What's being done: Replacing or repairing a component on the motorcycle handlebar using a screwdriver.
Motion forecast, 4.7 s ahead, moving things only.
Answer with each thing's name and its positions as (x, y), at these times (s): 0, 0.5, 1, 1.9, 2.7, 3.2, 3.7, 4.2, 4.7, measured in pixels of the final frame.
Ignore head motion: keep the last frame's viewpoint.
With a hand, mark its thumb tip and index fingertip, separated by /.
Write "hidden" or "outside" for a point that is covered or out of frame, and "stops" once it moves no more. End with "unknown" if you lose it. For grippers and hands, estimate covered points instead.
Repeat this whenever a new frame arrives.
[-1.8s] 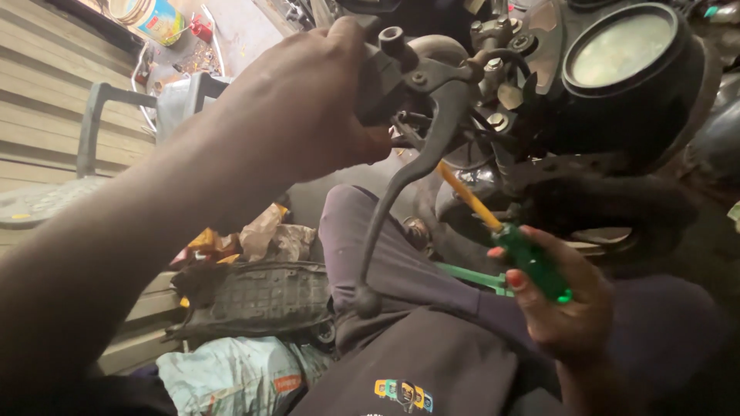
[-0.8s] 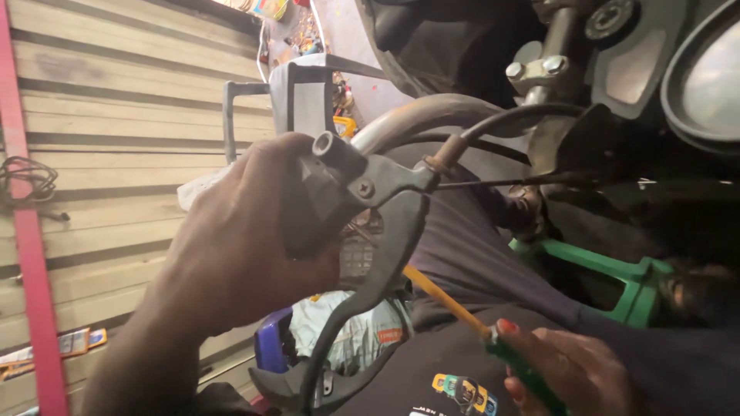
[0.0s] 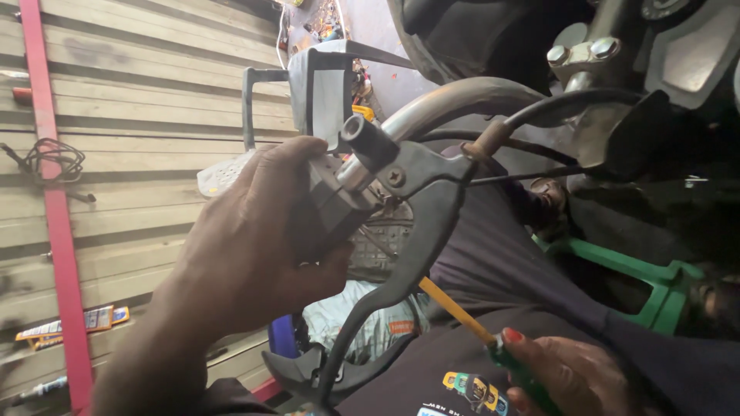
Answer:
screwdriver with green handle and yellow shaft: (469, 322) (468, 320) (469, 321) (469, 321) (471, 321) (480, 316) (492, 304) (476, 311) (500, 314)
left hand: (341, 254)/(312, 142) (339, 251)/(310, 137) (339, 251)/(310, 134) (341, 256)/(313, 139) (343, 254)/(326, 133) (347, 240)/(327, 125) (336, 231)/(312, 125) (341, 225)/(320, 121) (351, 224)/(325, 137)
right hand: (515, 385)/(515, 347) (514, 380)/(511, 348) (514, 377)/(511, 344) (510, 379)/(507, 362) (510, 388)/(514, 344) (521, 393)/(530, 343) (522, 372)/(516, 320) (501, 375)/(499, 330) (518, 376)/(533, 332)

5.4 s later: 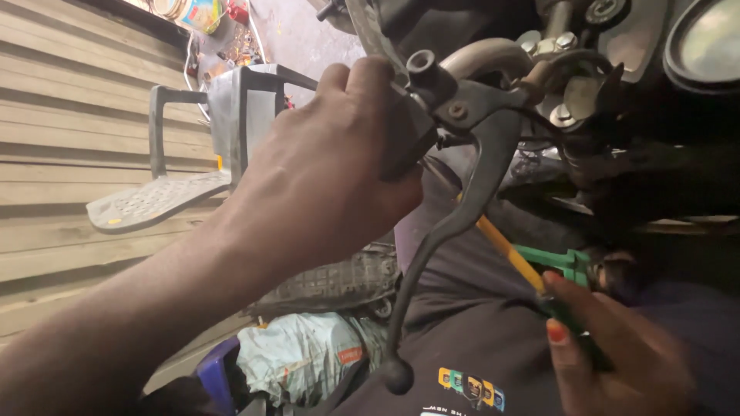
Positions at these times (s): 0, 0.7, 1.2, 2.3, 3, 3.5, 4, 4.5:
screwdriver with green handle and yellow shaft: (523, 268) (527, 255) (530, 256) (558, 270) (651, 291) (616, 285) (590, 296) (466, 269)
left hand: (411, 177)/(371, 93) (410, 175)/(379, 93) (414, 167)/(379, 93) outside outside outside (281, 13)/(291, 10) (411, 233)/(423, 230)
right hand: (546, 324)/(556, 278) (561, 315)/(562, 259) (560, 316)/(563, 262) (580, 332)/(580, 292) (618, 329)/(630, 307) (593, 327)/(601, 300) (559, 311)/(553, 287) (428, 256)/(427, 239)

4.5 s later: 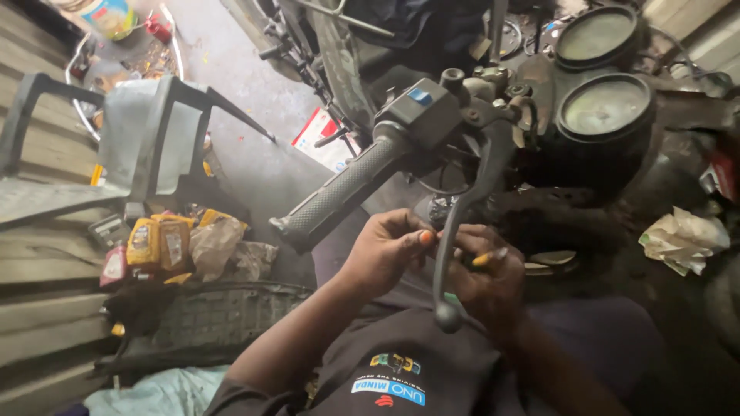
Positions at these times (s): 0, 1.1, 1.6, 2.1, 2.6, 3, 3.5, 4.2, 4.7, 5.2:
screwdriver with green handle and yellow shaft: (480, 262) (542, 133) (538, 123) (513, 119) (607, 145) (496, 290) (477, 289) (461, 267) (461, 265) (474, 275)
left hand: (425, 234)/(429, 235) (450, 170)/(406, 93) (428, 166)/(405, 98) (434, 167)/(407, 102) (430, 167)/(394, 104) (414, 248)/(422, 245) (416, 219)/(422, 218) (394, 199)/(407, 210) (402, 201)/(415, 198) (423, 204)/(435, 195)
right hand: (440, 255)/(447, 237) (496, 144)/(505, 129) (492, 138)/(502, 125) (484, 141)/(491, 132) (565, 151)/(548, 156) (494, 309)/(486, 292) (482, 307)/(479, 274) (482, 304)/(476, 270) (480, 299)/(479, 265) (493, 309)/(483, 277)

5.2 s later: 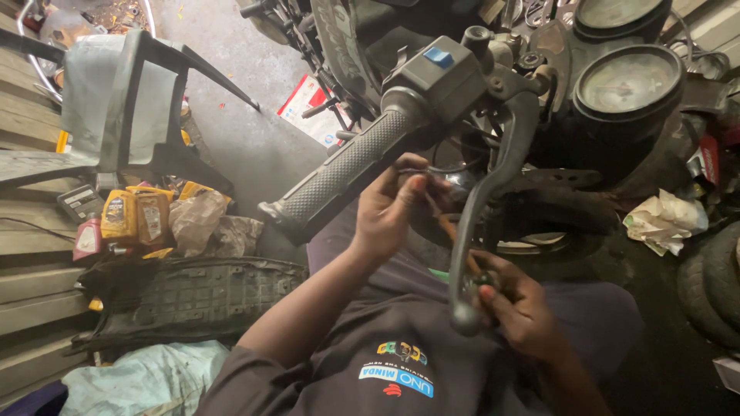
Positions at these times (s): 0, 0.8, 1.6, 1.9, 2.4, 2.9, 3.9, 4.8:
screwdriver with green handle and yellow shaft: (466, 255) (512, 235) (516, 240) (513, 246) (509, 239) (512, 244) (506, 244) (511, 235)
left hand: (416, 181)/(429, 171) (432, 145)/(470, 147) (446, 164)/(479, 153) (464, 192)/(493, 184) (476, 175)/(483, 173) (497, 203)/(498, 200) (483, 213)/(509, 191) (436, 134)/(402, 83)
right hand: (484, 291)/(474, 257) (526, 283)/(532, 232) (534, 284)/(534, 235) (538, 287)/(523, 240) (533, 302)/(537, 281) (521, 307)/(545, 282) (538, 303)/(525, 285) (541, 292)/(546, 277)

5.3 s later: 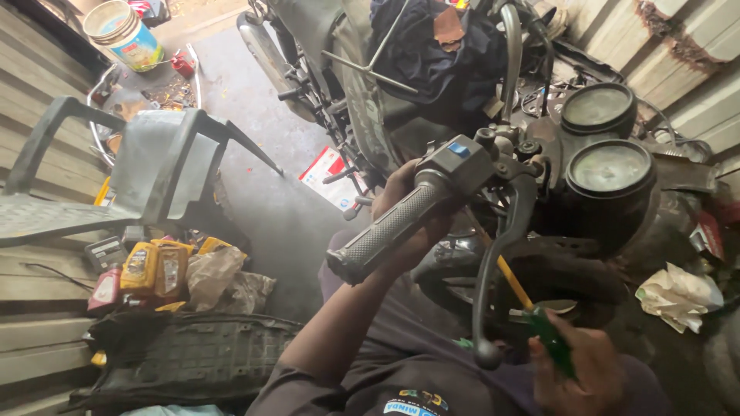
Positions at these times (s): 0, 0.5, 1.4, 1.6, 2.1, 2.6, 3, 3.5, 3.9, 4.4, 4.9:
right hand: (536, 347)/(545, 318) (540, 348)/(553, 323) (532, 338)/(538, 314) (548, 343)/(539, 318) (543, 339)/(545, 321) (544, 338)/(543, 319) (526, 338)/(544, 316) (531, 336)/(540, 315) (539, 335)/(541, 312) (536, 341)/(527, 312) (521, 340)/(539, 315)

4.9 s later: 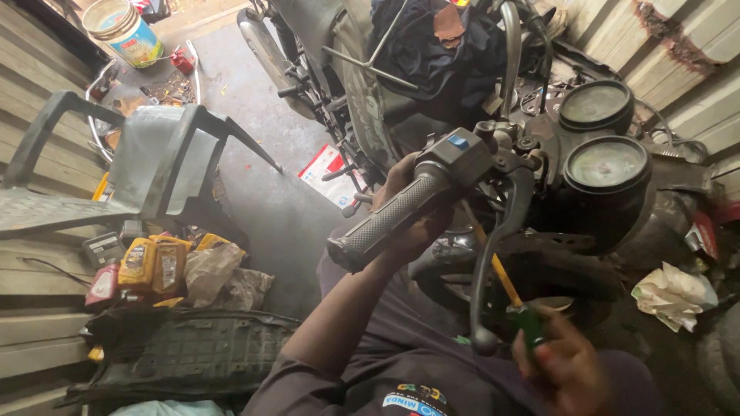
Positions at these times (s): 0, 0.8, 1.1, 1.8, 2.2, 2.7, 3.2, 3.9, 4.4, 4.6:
left hand: (452, 199)/(422, 151) (454, 198)/(424, 154) (455, 201)/(424, 154) (454, 200)/(422, 153) (456, 240)/(465, 221) (493, 252)/(510, 253) (490, 249)/(510, 235) (498, 245)/(509, 235) (480, 237)/(505, 216) (491, 241)/(504, 227)
right hand: (521, 337)/(539, 312) (539, 337)/(535, 318) (522, 344)/(535, 320) (530, 332)/(540, 314) (525, 341)/(538, 315) (536, 344)/(550, 315) (546, 336)/(539, 314) (538, 337)/(548, 319) (565, 320)/(533, 323) (536, 335)/(550, 321)

